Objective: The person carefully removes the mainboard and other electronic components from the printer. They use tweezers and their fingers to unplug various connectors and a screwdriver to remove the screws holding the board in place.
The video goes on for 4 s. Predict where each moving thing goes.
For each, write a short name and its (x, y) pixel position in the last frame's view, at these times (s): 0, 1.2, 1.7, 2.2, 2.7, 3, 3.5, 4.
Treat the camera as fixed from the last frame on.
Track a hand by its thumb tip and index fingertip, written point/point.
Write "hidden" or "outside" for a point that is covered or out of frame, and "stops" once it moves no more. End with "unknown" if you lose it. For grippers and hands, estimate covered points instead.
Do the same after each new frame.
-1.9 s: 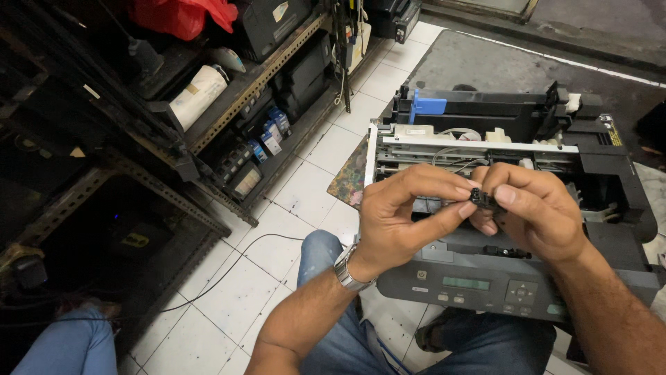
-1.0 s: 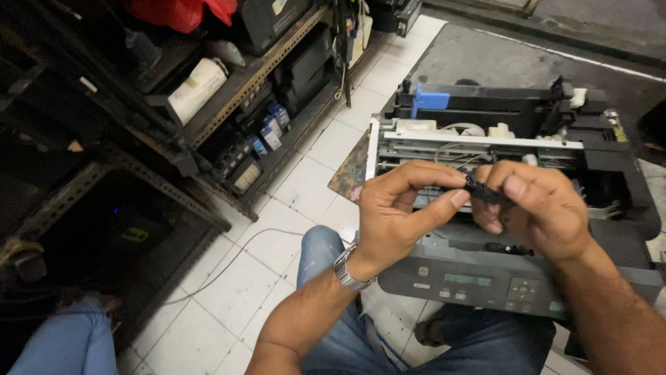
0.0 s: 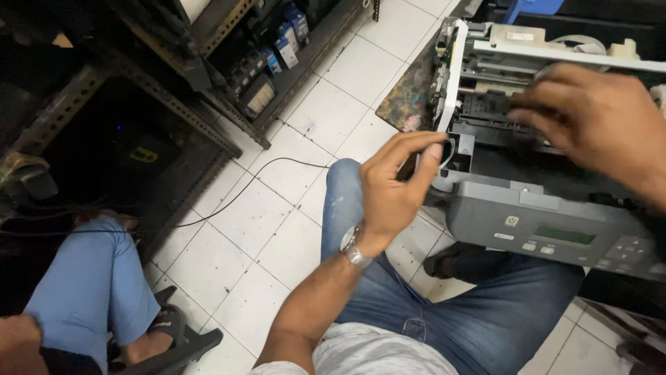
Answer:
left hand: (436, 149)/(443, 139) (456, 86)/(447, 25) (467, 53)/(469, 3) (488, 122)/(478, 98) (466, 108)/(450, 77) (465, 108)/(447, 73) (467, 108)/(451, 82) (468, 108)/(451, 87)
right hand: (517, 118)/(520, 105) (505, 87)/(514, 79) (495, 86)/(503, 78) (487, 76)/(508, 70) (490, 76)/(509, 68) (491, 76)/(510, 69) (479, 81)/(507, 70) (480, 73)/(504, 72)

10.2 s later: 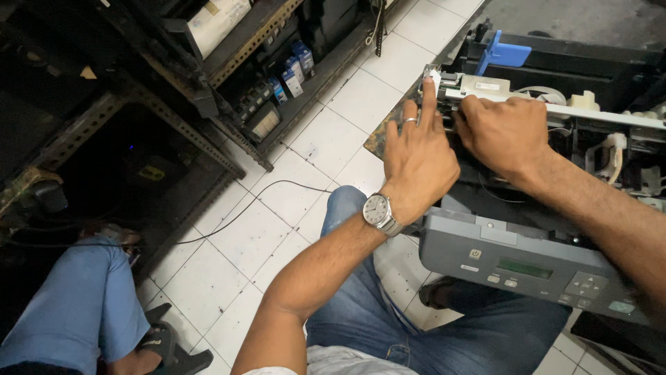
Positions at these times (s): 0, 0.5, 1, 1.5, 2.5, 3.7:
opened dark gray printer: (552, 159) (552, 159) (552, 159) (552, 159) (552, 159) (569, 172)
left hand: (438, 151)/(430, 117) (443, 153)/(433, 119) (440, 150)/(436, 116) (440, 153)/(434, 117) (406, 188)/(423, 162) (422, 242)/(418, 182)
right hand: (460, 111)/(480, 118) (454, 111)/(477, 115) (455, 111)/(477, 115) (455, 111)/(478, 116) (452, 117)/(480, 116) outside

